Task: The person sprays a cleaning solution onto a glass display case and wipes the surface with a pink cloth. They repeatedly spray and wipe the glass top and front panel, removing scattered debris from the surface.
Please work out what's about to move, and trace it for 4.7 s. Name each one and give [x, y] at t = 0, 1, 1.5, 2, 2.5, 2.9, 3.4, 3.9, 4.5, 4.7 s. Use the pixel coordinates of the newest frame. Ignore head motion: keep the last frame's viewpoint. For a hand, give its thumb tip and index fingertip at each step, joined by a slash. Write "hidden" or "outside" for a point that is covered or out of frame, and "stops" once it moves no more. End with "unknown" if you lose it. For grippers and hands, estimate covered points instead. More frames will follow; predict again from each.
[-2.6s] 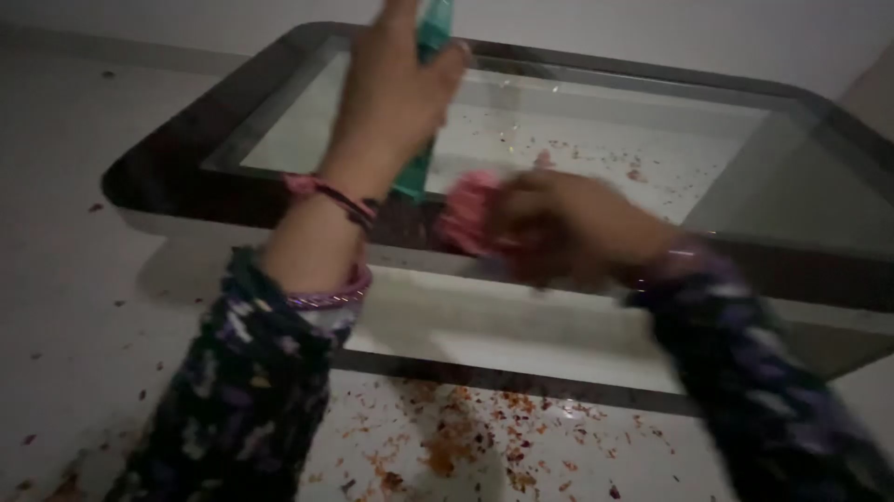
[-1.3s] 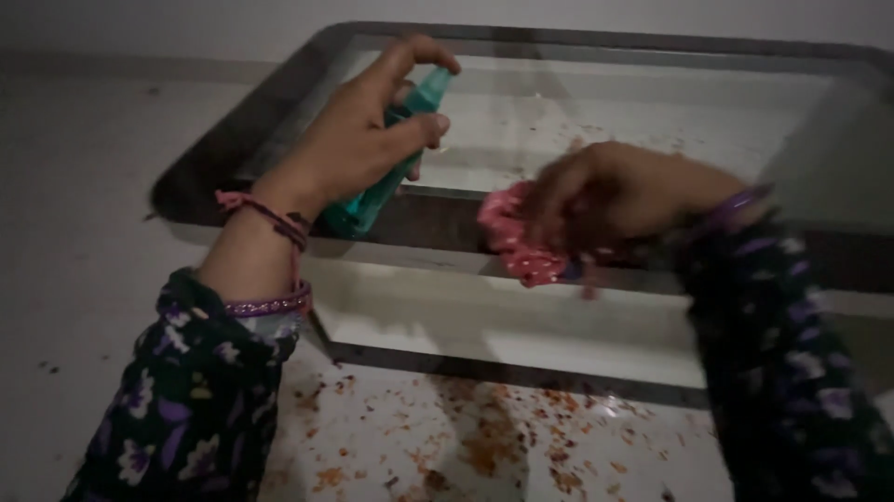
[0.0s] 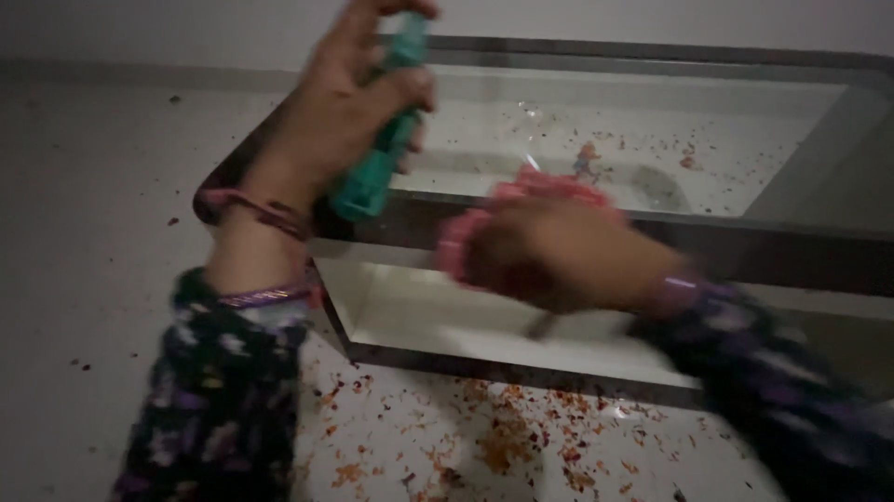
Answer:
green spray bottle: [388, 125] [416, 213] [414, 219] [416, 211] [406, 216] [381, 210] [384, 219] [411, 198] [411, 239] [381, 236]
pink dotted cloth: [517, 223] [588, 197] [527, 186] [570, 191] [630, 193] [510, 178] [507, 186] [529, 183] [562, 176] [515, 177]
left hand: [429, 80]/[428, 14] [453, 176]/[454, 130] [451, 195]/[462, 145] [440, 182]/[431, 137] [430, 196]/[427, 155] [404, 179]/[396, 142] [411, 191]/[407, 149] [432, 163]/[425, 117] [435, 209]/[426, 168] [410, 204]/[400, 167]
right hand: [503, 299]/[480, 289] [577, 259]/[567, 257] [470, 253]/[447, 235] [526, 256]/[502, 241] [614, 252]/[605, 247] [447, 229]/[431, 220] [481, 242]/[470, 223] [452, 232]/[447, 217] [486, 221]/[479, 211] [447, 219]/[435, 196]

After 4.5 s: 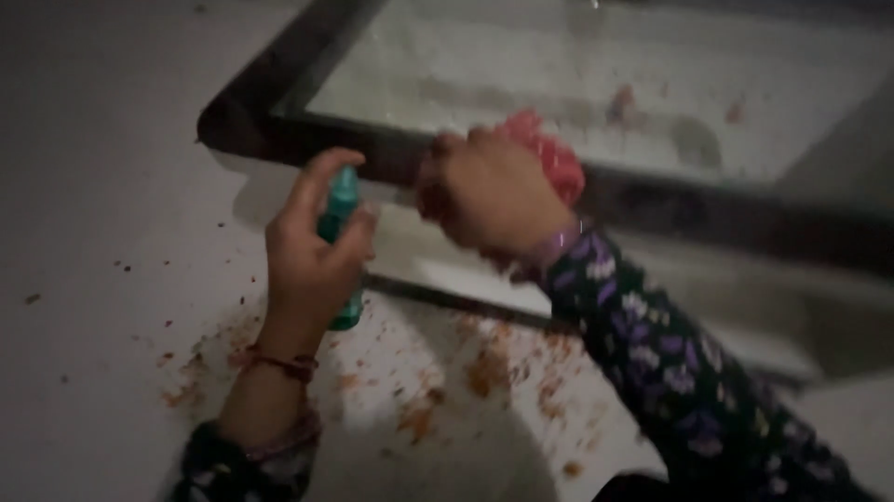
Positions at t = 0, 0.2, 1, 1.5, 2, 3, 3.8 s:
green spray bottle: [339, 244] [309, 237] [352, 257] [295, 238] [308, 266] [314, 252] [310, 224]
pink dotted cloth: [524, 167] [472, 165] [473, 162] [500, 186] [446, 178] [435, 180] [454, 210]
left hand: [367, 209]/[358, 159] [342, 201]/[332, 155] [377, 227]/[377, 187] [313, 203]/[304, 161] [330, 218]/[316, 170] [336, 215]/[331, 170] [333, 189]/[331, 145]
right hand: [435, 215]/[427, 205] [393, 211]/[380, 183] [396, 214]/[384, 180] [439, 235]/[426, 220] [360, 216]/[350, 191] [365, 241]/[361, 213] [396, 253]/[394, 211]

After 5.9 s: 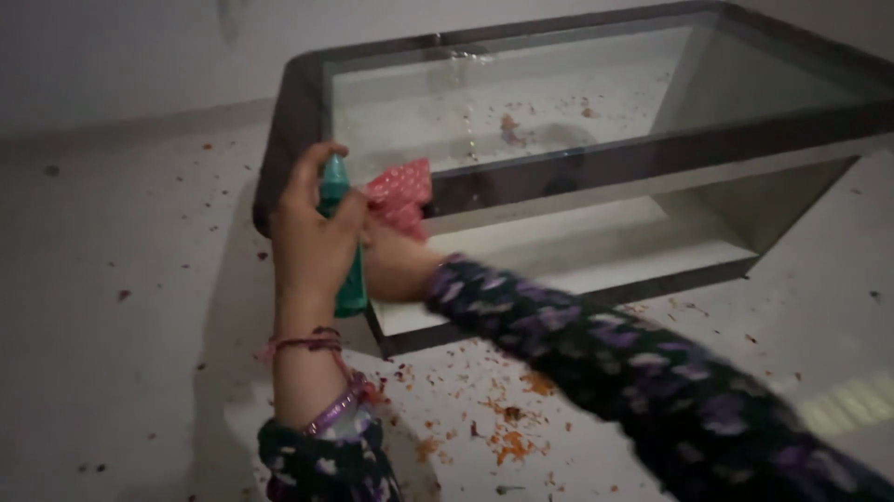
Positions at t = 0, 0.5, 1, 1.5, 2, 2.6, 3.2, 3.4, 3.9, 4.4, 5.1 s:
green spray bottle: [341, 234] [371, 228] [376, 213] [430, 191] [451, 194] [460, 164] [528, 178] [575, 184] [608, 104] [543, 113] [522, 106]
pink dotted cloth: [397, 202] [513, 180] [421, 191] [520, 160] [513, 166] [539, 167] [640, 120] [735, 107] [629, 137] [798, 85] [577, 149]
left hand: [352, 194]/[340, 150] [396, 189]/[396, 150] [395, 174]/[389, 123] [448, 153]/[443, 106] [476, 155]/[468, 110] [482, 124]/[481, 78] [559, 143]/[551, 100] [601, 151]/[598, 109] [630, 67]/[637, 17] [574, 77]/[574, 35] [551, 73]/[545, 29]
right hand: [343, 276]/[326, 268] [486, 247]/[469, 233] [372, 266]/[352, 240] [471, 227]/[444, 181] [483, 243]/[470, 219] [469, 230]/[449, 191] [610, 168]/[598, 160] [685, 159]/[682, 129] [555, 184]/[548, 135] [762, 98]/[755, 62] [578, 176]/[561, 118]

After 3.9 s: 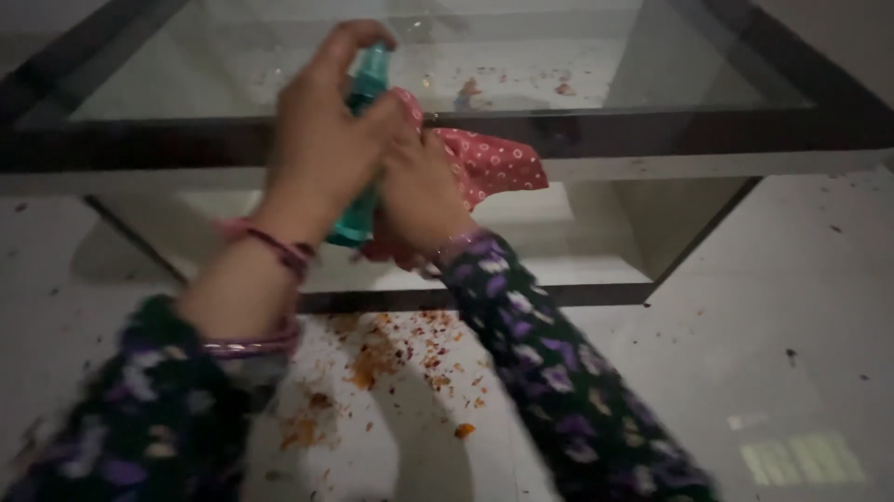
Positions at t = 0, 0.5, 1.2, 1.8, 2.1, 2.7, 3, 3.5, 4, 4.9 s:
green spray bottle: [359, 142] [302, 140] [282, 128] [334, 141] [378, 140] [521, 160] [520, 159] [446, 138] [422, 125] [550, 142]
pink dotted cloth: [461, 167] [618, 138] [397, 175] [443, 168] [456, 164] [725, 119] [483, 156] [549, 103] [666, 130] [815, 108]
left hand: [385, 101]/[384, 44] [332, 103]/[333, 54] [306, 95]/[304, 41] [356, 99]/[351, 45] [409, 101]/[400, 42] [554, 122]/[550, 71] [558, 128]/[564, 72] [481, 101]/[475, 37] [451, 87]/[442, 24] [583, 109]/[586, 44]
right hand: [376, 210]/[366, 156] [584, 147]/[584, 104] [401, 204]/[377, 139] [407, 205]/[408, 140] [435, 201]/[424, 150] [660, 147]/[713, 103] [515, 165]/[516, 143] [550, 119]/[564, 81] [611, 148]/[665, 110] [797, 117]/[825, 78]

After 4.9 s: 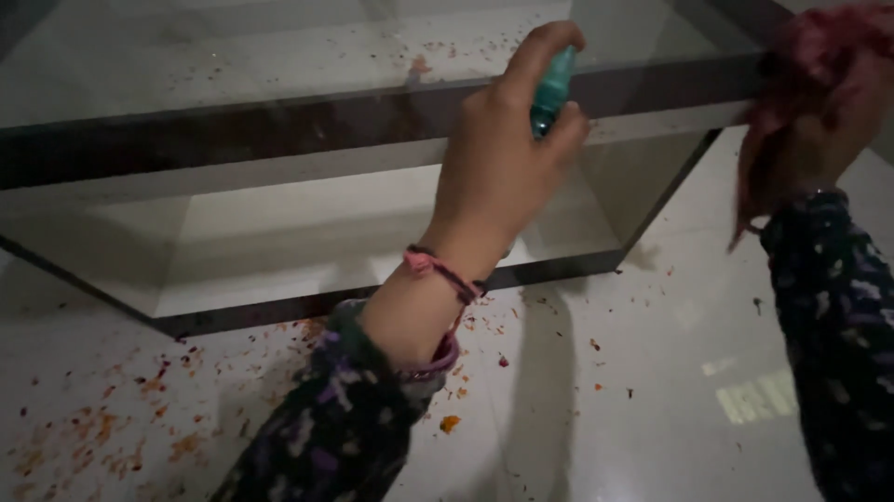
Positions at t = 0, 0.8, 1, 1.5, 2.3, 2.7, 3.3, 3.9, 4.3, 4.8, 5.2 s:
green spray bottle: [538, 142] [567, 157] [582, 158] [317, 178] [32, 190] [100, 215] [29, 172] outside outside outside outside
pink dotted cloth: [817, 77] [624, 93] [625, 135] [472, 118] [254, 158] [269, 162] [253, 204] [228, 209] [31, 228] outside [211, 227]
left hand: [572, 104]/[572, 33] [609, 115]/[607, 49] [619, 124]/[625, 54] [353, 143]/[340, 80] [61, 139]/[10, 84] [114, 165]/[77, 107] [47, 120]/outside outside outside outside outside
right hand: [799, 88]/[828, 44] [555, 112]/[605, 67] [599, 135]/[625, 72] [417, 141]/[456, 82] [144, 183]/[124, 130] [235, 233]/[214, 145] [245, 250]/[222, 229] [138, 257]/[99, 233] [106, 250]/[69, 223] [100, 268]/[67, 240] [161, 281]/[112, 262]

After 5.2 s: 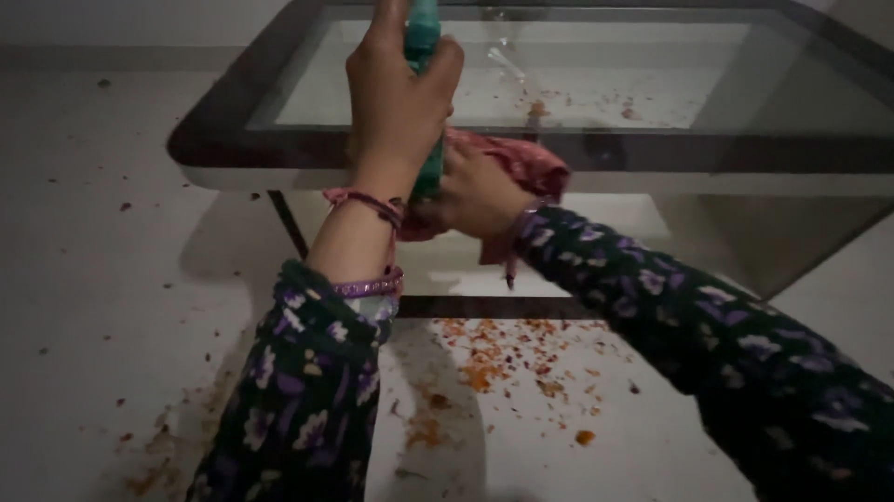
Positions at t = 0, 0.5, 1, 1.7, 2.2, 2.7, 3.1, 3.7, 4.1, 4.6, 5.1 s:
green spray bottle: [423, 91] [516, 113] [480, 102] [469, 106] [464, 101] [481, 104] [516, 107] [528, 115] [558, 131] [583, 100] [546, 89]
pink dotted cloth: [489, 174] [608, 173] [555, 174] [646, 161] [563, 188] [578, 174] [582, 159] [695, 140] [610, 144] [672, 116] [613, 159]
left hand: [447, 40]/outside [547, 74]/[542, 23] [504, 68]/[502, 11] [494, 72]/[496, 16] [491, 54]/outside [511, 60]/[511, 2] [547, 69]/[550, 13] [559, 82]/[568, 40] [589, 95]/[594, 48] [607, 77]/[608, 18] [552, 92]/[544, 17]
right hand: [432, 215]/[402, 192] [607, 220]/[576, 175] [525, 181]/[511, 133] [597, 140]/[630, 128] [551, 217]/[530, 197] [553, 218]/[544, 199] [538, 200]/[523, 170] [676, 190]/[681, 147] [630, 173]/[618, 143] [658, 162]/[663, 99] [605, 183]/[593, 147]

